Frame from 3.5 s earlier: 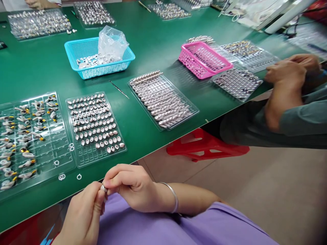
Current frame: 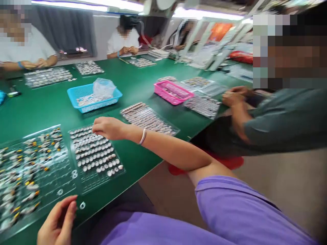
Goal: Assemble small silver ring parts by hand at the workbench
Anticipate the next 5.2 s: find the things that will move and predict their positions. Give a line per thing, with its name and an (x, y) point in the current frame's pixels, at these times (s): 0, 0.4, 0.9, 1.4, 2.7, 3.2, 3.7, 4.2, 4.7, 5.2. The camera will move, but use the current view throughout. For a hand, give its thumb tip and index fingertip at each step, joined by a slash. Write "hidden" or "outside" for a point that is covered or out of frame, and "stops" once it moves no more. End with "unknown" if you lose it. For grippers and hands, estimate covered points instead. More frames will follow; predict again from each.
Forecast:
white earbud body with yellow flex tab: hidden hidden (51, 168) (87, 193) (96, 196) (98, 199) (100, 202) (99, 198) (99, 199) (100, 202)
right hand: (97, 132)/(95, 134) (59, 154)/(57, 157) (50, 170)/(53, 171) (88, 200)/(91, 189) (93, 201)/(98, 198) (93, 203)/(99, 202) (96, 202)/(101, 204) (95, 198)/(100, 200) (95, 203)/(101, 203) (97, 203)/(102, 205)

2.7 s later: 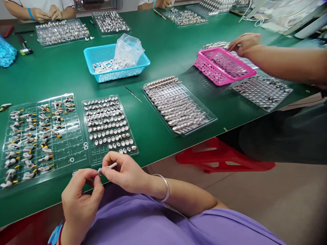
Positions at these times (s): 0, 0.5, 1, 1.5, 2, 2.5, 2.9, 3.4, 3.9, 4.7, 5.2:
white earbud body with yellow flex tab: (104, 169) (106, 172) (108, 176) (107, 172) (108, 173) (108, 176) (107, 178) (104, 182) (101, 206) (109, 183) (108, 183)
left hand: (97, 177)/(99, 177) (99, 180)/(101, 183) (102, 180)/(103, 185) (103, 179)/(102, 182) (103, 181)/(103, 184) (104, 180)/(102, 185) (102, 181)/(101, 187) (101, 187)/(100, 186) (93, 219)/(99, 207) (99, 188)/(106, 187) (96, 188)/(105, 189)
right hand: (101, 173)/(106, 171) (101, 176)/(107, 176) (104, 177)/(109, 177) (104, 173)/(108, 174) (104, 178)/(109, 177) (106, 178)/(109, 179) (106, 180)/(109, 180) (104, 184)/(107, 185) (96, 202)/(100, 205) (114, 185)/(106, 185) (112, 185)/(104, 185)

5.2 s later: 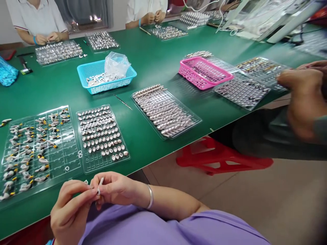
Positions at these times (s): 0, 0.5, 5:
white earbud body with yellow flex tab: (99, 188) (100, 188) (97, 198)
left hand: (89, 194)/(96, 194) (92, 196)/(96, 196) (92, 203)/(95, 199)
right hand: (101, 190)/(96, 190) (102, 190)/(98, 192) (95, 201)/(96, 202)

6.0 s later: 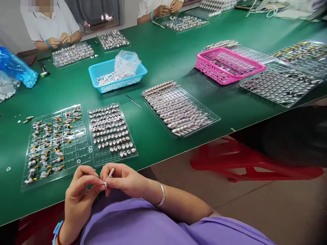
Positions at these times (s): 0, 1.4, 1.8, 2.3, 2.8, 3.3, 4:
left hand: (102, 182)/(102, 186) (96, 184)/(101, 187) (97, 183)/(102, 186) (96, 184)/(102, 187) (97, 185)/(102, 188) (95, 185)/(103, 189) (94, 186)/(101, 193)

